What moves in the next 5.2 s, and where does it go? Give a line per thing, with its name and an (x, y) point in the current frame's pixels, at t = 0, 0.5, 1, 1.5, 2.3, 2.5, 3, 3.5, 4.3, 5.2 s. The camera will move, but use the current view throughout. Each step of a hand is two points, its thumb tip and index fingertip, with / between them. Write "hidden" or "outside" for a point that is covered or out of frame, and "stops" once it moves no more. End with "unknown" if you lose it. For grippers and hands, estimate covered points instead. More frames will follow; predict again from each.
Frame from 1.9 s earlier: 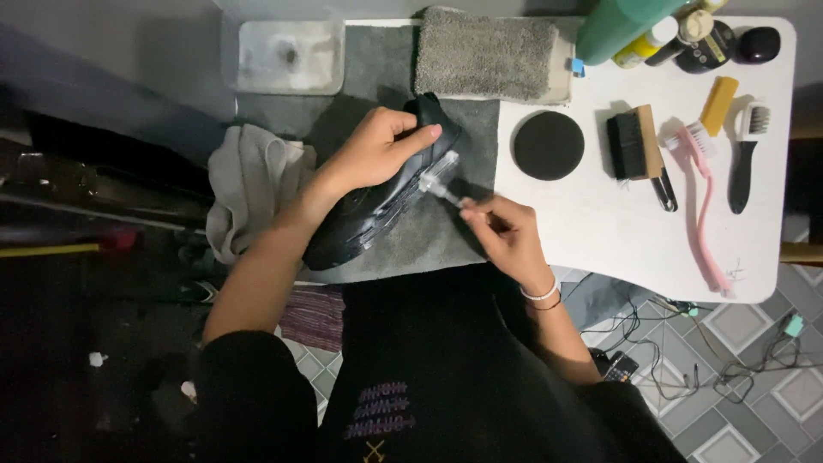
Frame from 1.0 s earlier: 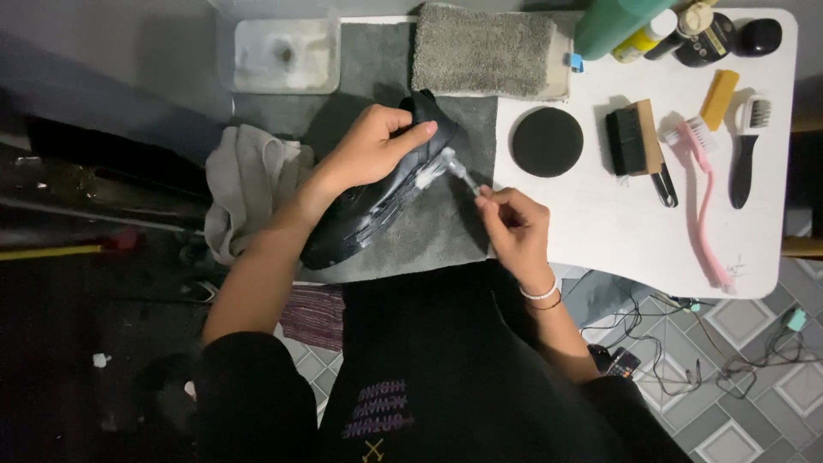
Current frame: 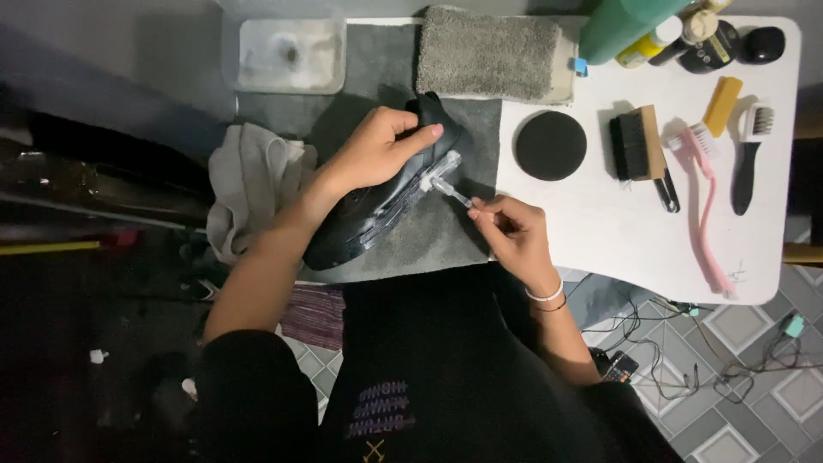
black shoe: (383, 195) (383, 196) (381, 191) (429, 178) (396, 187) (392, 187) (383, 193) (385, 199) (386, 206) (394, 202)
clear toothbrush: (458, 197) (464, 185) (482, 182) (556, 195) (459, 224) (456, 232) (450, 236) (439, 249) (452, 247) (441, 255)
left hand: (433, 126)/(404, 159) (433, 128)/(410, 157) (434, 125)/(405, 150) (464, 125)/(426, 171) (395, 151)/(386, 192) (383, 160)/(378, 197) (374, 173)/(371, 202) (377, 180)/(375, 208) (380, 187)/(377, 214) (382, 190)/(375, 216)
right hand: (469, 210)/(475, 217) (473, 202)/(474, 211) (490, 202)/(490, 196) (555, 207)/(560, 199) (493, 238)/(489, 246) (486, 262)/(495, 257) (487, 262)/(484, 253) (478, 267)/(470, 262) (488, 257)/(481, 256) (480, 265)/(480, 266)

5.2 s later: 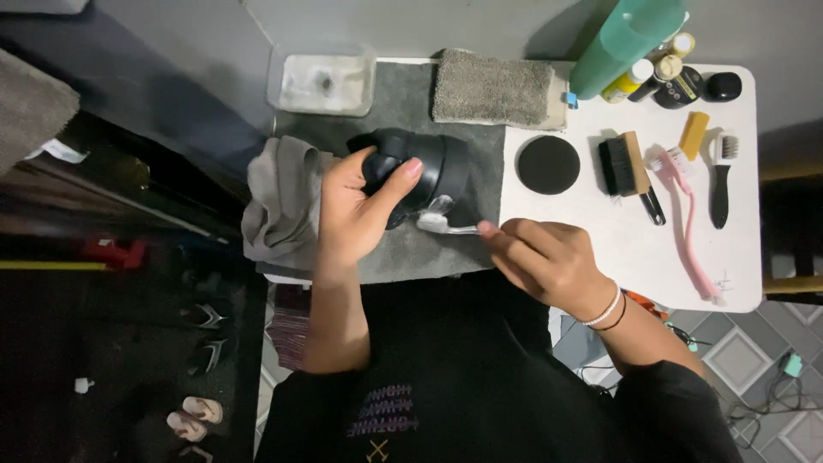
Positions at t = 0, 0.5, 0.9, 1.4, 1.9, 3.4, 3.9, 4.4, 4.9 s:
clear toothbrush: (460, 230) (479, 224) (475, 225) (461, 232) (479, 227) (493, 223) (483, 227) (494, 219) (497, 219)
left hand: (416, 167)/(408, 190) (413, 167)/(407, 190) (418, 166)/(411, 191) (427, 167)/(408, 200) (429, 168)/(414, 200) (430, 166)/(415, 197) (437, 169)/(416, 200) stops
right hand: (494, 238)/(494, 240) (506, 237)/(506, 237) (502, 238)/(502, 236) (496, 241)/(493, 243) (506, 241)/(506, 238) (511, 234)/(526, 252) (503, 237)/(513, 251) (510, 230)/(518, 244) (514, 230)/(523, 244)

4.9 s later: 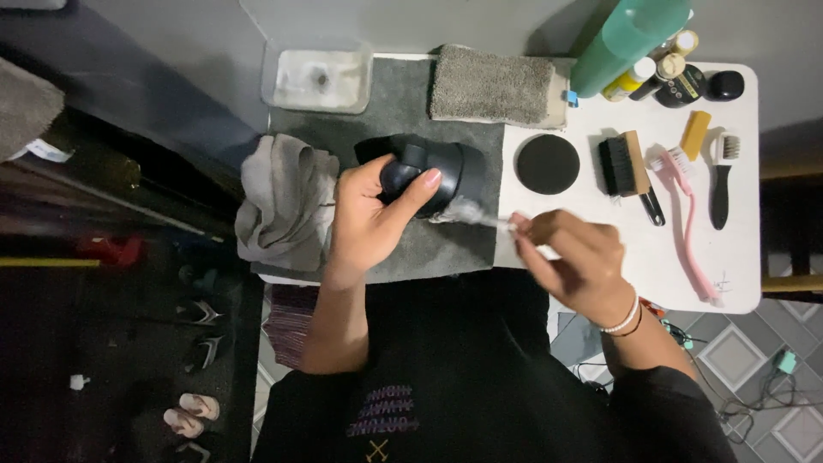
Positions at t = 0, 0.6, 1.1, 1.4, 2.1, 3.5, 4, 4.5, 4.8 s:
black shoe: (435, 181) (429, 179) (431, 177) (433, 176) (433, 178) (430, 181) (431, 177) (423, 174) (352, 208)
clear toothbrush: (495, 223) (504, 213) (503, 218) (490, 229) (500, 224) (505, 213) (476, 235) (452, 238) (462, 113)
left hand: (431, 174)/(409, 205) (435, 171)/(412, 204) (433, 173)/(416, 204) (436, 171)/(416, 202) (434, 176)/(412, 207) (433, 178)/(411, 207) (434, 170)/(415, 200) (421, 169)/(410, 198) (346, 220)/(338, 226)
right hand: (513, 234)/(522, 248) (521, 224)/(527, 238) (522, 230)/(536, 248) (511, 236)/(512, 245) (519, 236)/(525, 248) (526, 223)/(531, 237) (497, 239)/(496, 244) (473, 237)/(468, 242) (477, 122)/(471, 116)

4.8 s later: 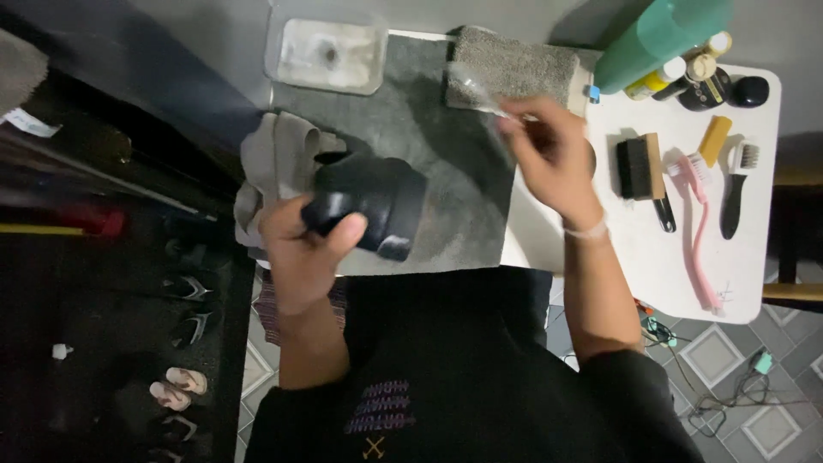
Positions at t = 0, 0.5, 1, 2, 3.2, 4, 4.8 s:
black shoe: (370, 203) (327, 214) (326, 208) (333, 217) (431, 160) (417, 199) (445, 220)
clear toothbrush: (490, 107) (399, 93) (406, 78) (361, 47) (512, 206) (490, 265) (496, 296)
left hand: (364, 216)/(355, 221) (302, 233)/(309, 219) (302, 228)/(302, 231) (311, 242)/(303, 249) (429, 138)/(412, 158) (422, 198)/(400, 226) (457, 213)/(431, 243)
right hand: (505, 118)/(500, 110) (422, 111)/(418, 100) (427, 102)/(424, 87) (385, 54)/(371, 47) (532, 228)/(525, 212) (509, 303)/(500, 308) (519, 333)/(515, 345)

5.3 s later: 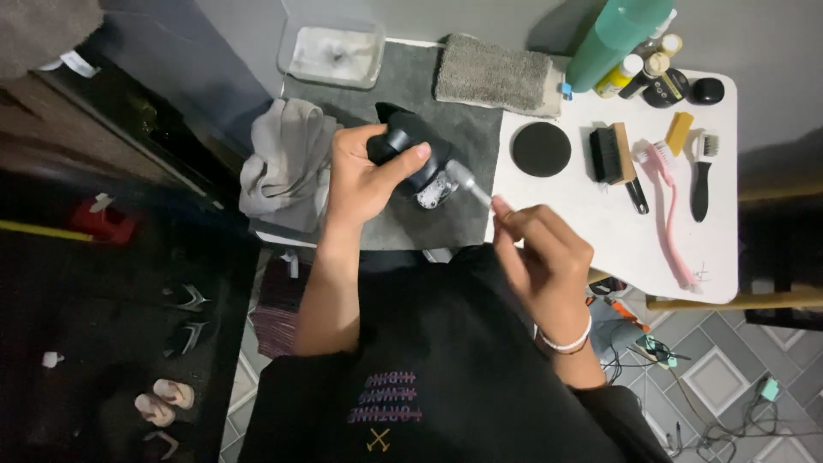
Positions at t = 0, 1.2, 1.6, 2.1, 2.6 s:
black shoe: (414, 152) (422, 88) (414, 126) (412, 140) (406, 128)
clear toothbrush: (478, 193) (494, 91) (481, 159) (476, 177) (478, 168)
left hand: (431, 135)/(408, 169) (436, 76)/(412, 114) (416, 125)/(396, 159) (421, 142)/(397, 172) (416, 129)/(396, 156)
right hand: (492, 220)/(490, 233) (512, 94)/(526, 121) (503, 172)/(506, 193) (498, 191)/(509, 223) (497, 187)/(502, 199)

